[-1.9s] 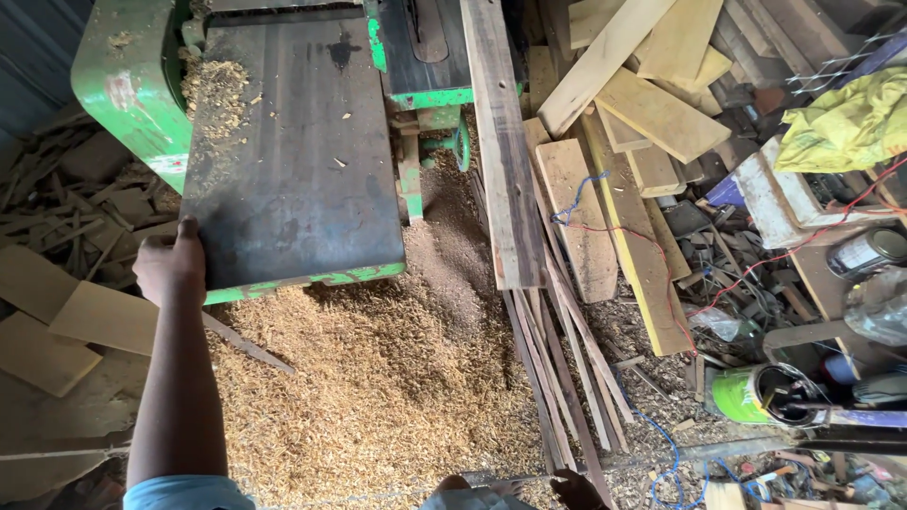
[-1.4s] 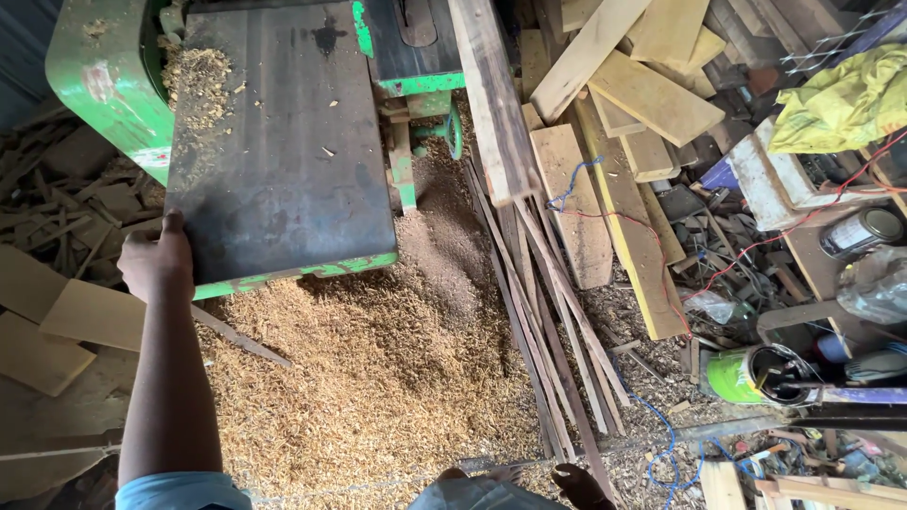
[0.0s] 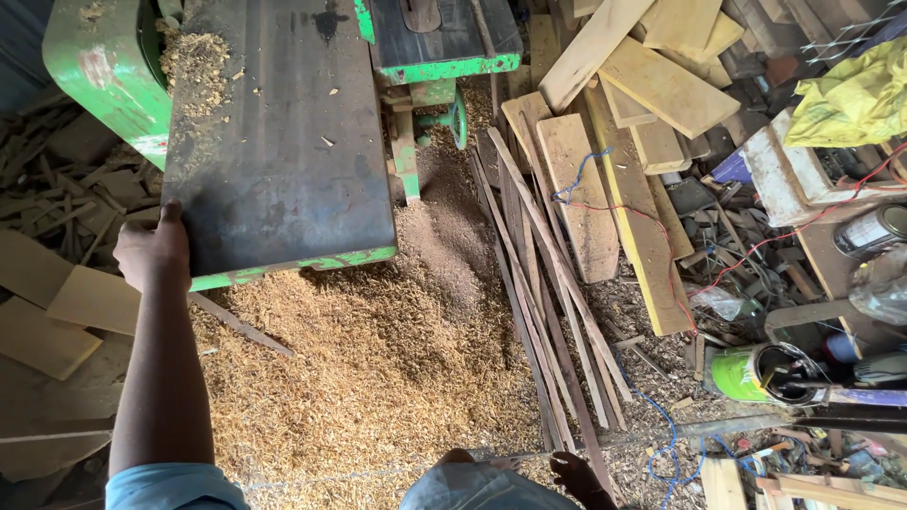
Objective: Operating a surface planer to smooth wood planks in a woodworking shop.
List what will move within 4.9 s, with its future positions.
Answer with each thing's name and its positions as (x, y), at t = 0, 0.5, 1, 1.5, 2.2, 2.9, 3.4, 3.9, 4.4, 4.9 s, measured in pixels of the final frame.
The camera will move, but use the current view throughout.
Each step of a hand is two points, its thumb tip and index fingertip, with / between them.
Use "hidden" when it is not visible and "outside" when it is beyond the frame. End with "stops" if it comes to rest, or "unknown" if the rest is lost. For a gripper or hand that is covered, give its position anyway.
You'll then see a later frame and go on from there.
left hand: (175, 205)/(162, 233) (178, 196)/(166, 222) (183, 193)/(173, 219) (194, 190)/(182, 215) (200, 192)/(187, 216) (194, 194)/(184, 217) (190, 200)/(180, 222) (204, 204)/(195, 224) (200, 204)/(200, 223) (197, 210)/(200, 228)
right hand: (549, 460)/(549, 454) (547, 462)/(549, 456) (549, 466)/(549, 461) (546, 472)/(547, 465) (544, 481)/(543, 475) (549, 472)/(547, 464) (554, 460)/(552, 452) (559, 453)/(557, 449) (559, 444)/(557, 442) (550, 400)/(551, 396)

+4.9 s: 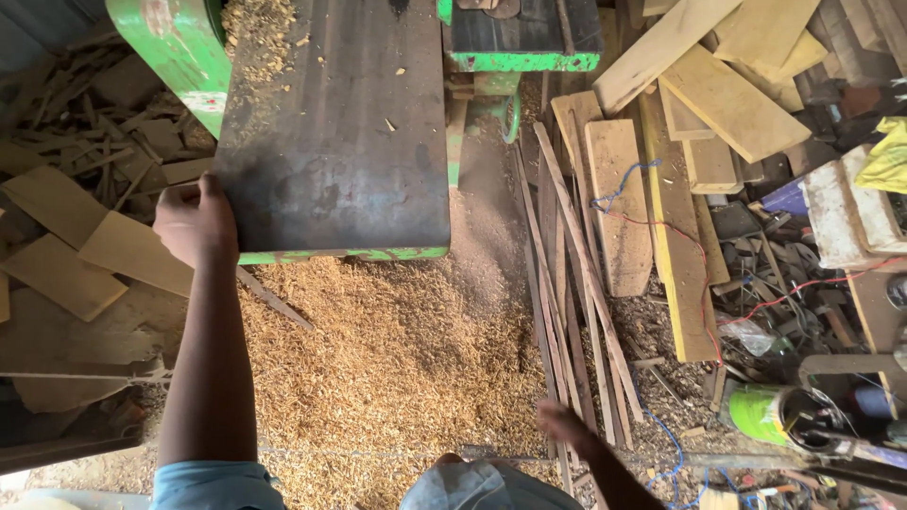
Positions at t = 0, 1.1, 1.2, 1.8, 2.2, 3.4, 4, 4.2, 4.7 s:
long dark wooden plank with slots: (482, 6) outside outside outside outside (480, 11) (472, 13) (472, 13) (467, 22)
left hand: (208, 181)/(209, 199) (200, 217)/(187, 222) (201, 218)/(189, 221) (204, 206)/(198, 210) (197, 207)/(193, 213) (196, 203)/(192, 212) (191, 209)/(186, 217) (191, 210)/(188, 217) (180, 213)/(185, 215)
right hand: (537, 405)/(537, 400) (466, 27)/outside (467, 28)/outside (484, 44)/(492, 20) (480, 51)/(488, 40) (482, 60)/(487, 43) (490, 67)/(517, 58) (481, 55)/(487, 52) (479, 57)/(467, 63)

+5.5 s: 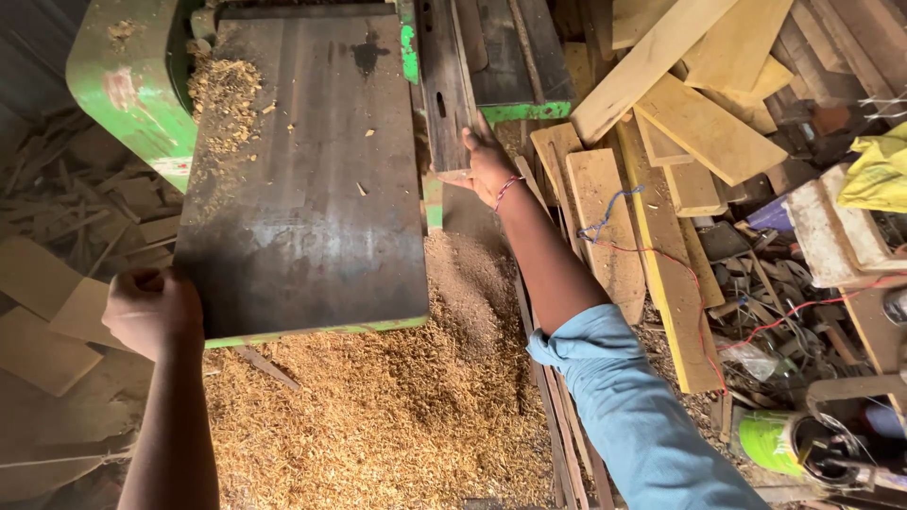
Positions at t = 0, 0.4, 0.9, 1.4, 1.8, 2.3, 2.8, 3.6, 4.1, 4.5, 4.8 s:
long dark wooden plank with slots: (446, 91) (445, 90) (454, 80) (451, 89) (454, 117) (455, 128) (451, 139) (444, 159) (439, 161) (430, 160) (433, 156)
left hand: (158, 284)/(162, 279) (163, 273)/(168, 279) (186, 262)/(181, 274) (190, 259)/(181, 275) (194, 253)/(181, 273) (194, 243)/(179, 262) (188, 236)/(174, 255) (180, 230)/(165, 248) (151, 213)/(135, 225) (277, 205)/(206, 213) (427, 212)/(415, 221)
right hand: (466, 127)/(477, 109) (465, 137)/(479, 116) (461, 125)/(458, 131) (458, 120)/(474, 156) (465, 149)/(484, 168) (469, 168)/(475, 192) (465, 185)/(468, 212) (462, 212)/(466, 226) (461, 215)/(459, 236) (450, 210)/(453, 237) (451, 206)/(453, 227)

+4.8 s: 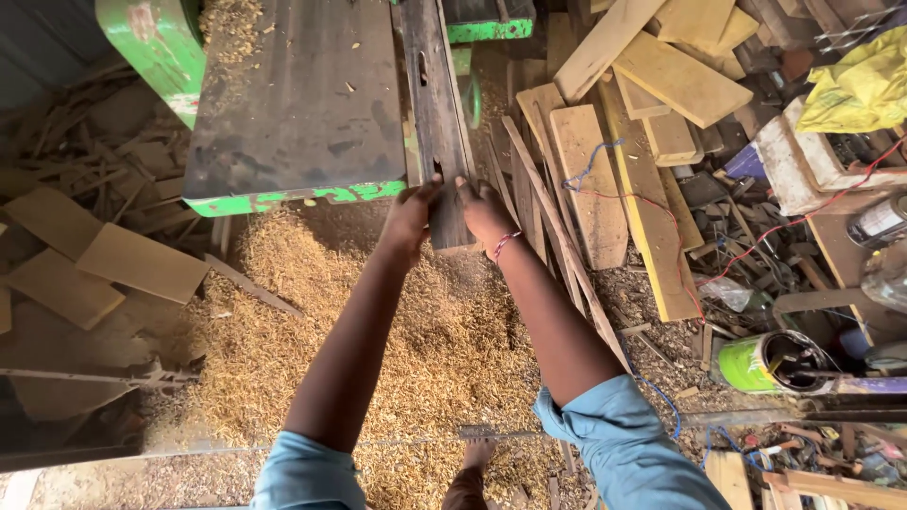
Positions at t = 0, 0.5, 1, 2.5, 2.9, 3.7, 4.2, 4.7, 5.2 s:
long dark wooden plank with slots: (439, 125) (440, 116) (433, 114) (431, 141) (431, 170) (428, 209) (421, 224) (422, 237) (425, 244)
left hand: (434, 178)/(423, 190) (440, 198)/(450, 188) (437, 205)/(443, 198) (436, 254)/(443, 245) (439, 290)/(448, 280) (443, 343)/(451, 331) (440, 366)/(448, 349) (443, 384)/(447, 367) (445, 395)/(452, 380)
right hand: (457, 175)/(459, 197) (460, 180)/(459, 201) (457, 187)/(455, 195) (459, 233)/(457, 236) (463, 269)/(459, 266) (465, 319)/(460, 316) (464, 338)/(458, 336) (465, 355)/(459, 350) (469, 366)/(462, 364)

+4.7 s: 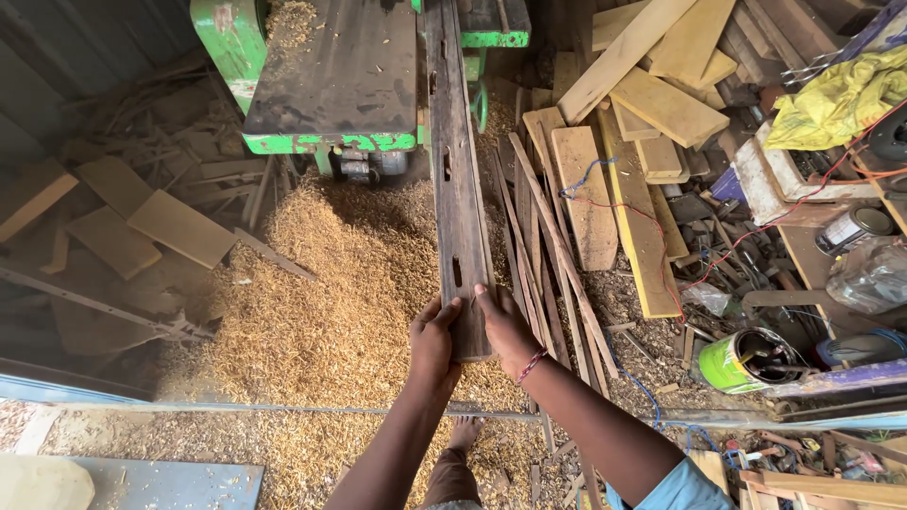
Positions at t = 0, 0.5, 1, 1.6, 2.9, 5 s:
long dark wooden plank with slots: (456, 181) (458, 185) (458, 190) (459, 197) (452, 223) (433, 245)
left hand: (456, 301)/(461, 295) (456, 308)/(464, 301) (458, 316)/(465, 309) (457, 323)/(463, 317) (452, 365)/(461, 355) (437, 418)/(440, 401)
right hand: (477, 286)/(473, 293) (479, 294)/(473, 303) (480, 300)/(474, 305) (480, 308)/(481, 303) (481, 355)/(476, 359) unknown

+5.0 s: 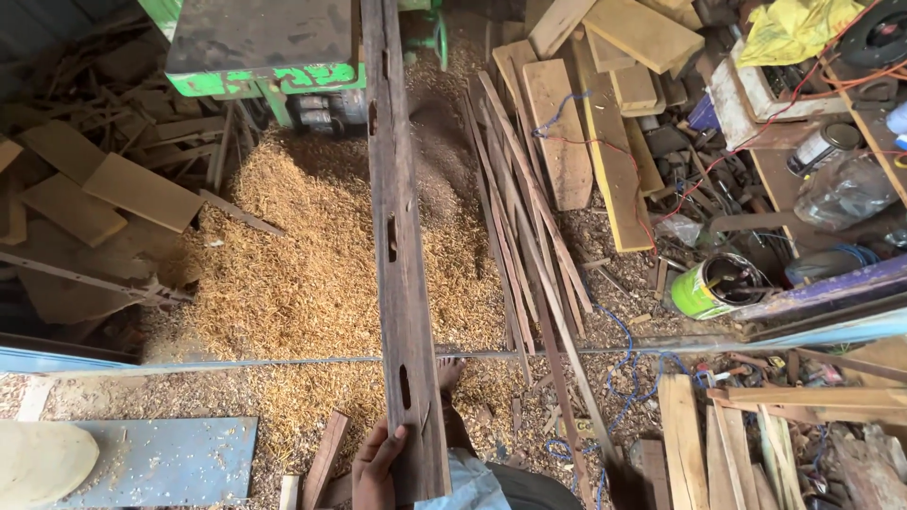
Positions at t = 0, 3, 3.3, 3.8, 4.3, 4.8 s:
long dark wooden plank with slots: (398, 248) outside outside outside outside outside
left hand: (398, 430)/(403, 411) outside outside outside outside outside

